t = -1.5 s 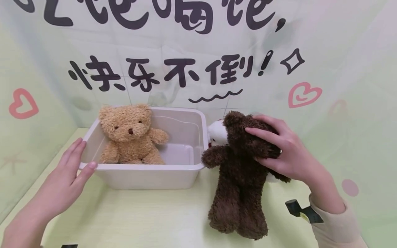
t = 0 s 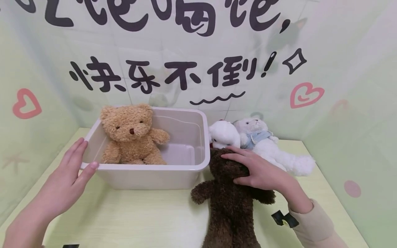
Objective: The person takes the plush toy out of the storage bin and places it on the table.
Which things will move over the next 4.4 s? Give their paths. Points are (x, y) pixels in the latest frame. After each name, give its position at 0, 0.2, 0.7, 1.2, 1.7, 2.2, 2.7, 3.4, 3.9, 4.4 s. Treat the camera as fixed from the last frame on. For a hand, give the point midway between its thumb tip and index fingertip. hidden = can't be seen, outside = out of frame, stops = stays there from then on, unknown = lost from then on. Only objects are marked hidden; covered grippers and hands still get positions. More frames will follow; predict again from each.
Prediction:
dark brown teddy bear: (231, 200) (231, 202) (230, 202) (228, 202) (220, 202) stops
right hand: (222, 169) (221, 170) (221, 169) (222, 167) (214, 150) (192, 131) (158, 118) (125, 121) (118, 126) (113, 131)

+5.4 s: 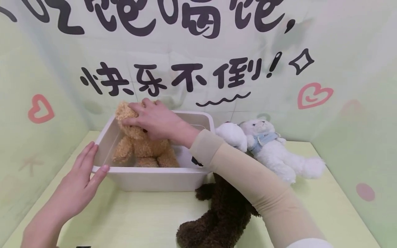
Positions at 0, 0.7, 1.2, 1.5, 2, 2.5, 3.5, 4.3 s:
tan teddy bear: (144, 140) (160, 109) (206, 94) (229, 90) (263, 95) (306, 114) (322, 170) (290, 196)
right hand: (130, 127) (155, 89) (215, 75) (246, 71) (282, 78) (325, 94) (330, 144) (289, 172)

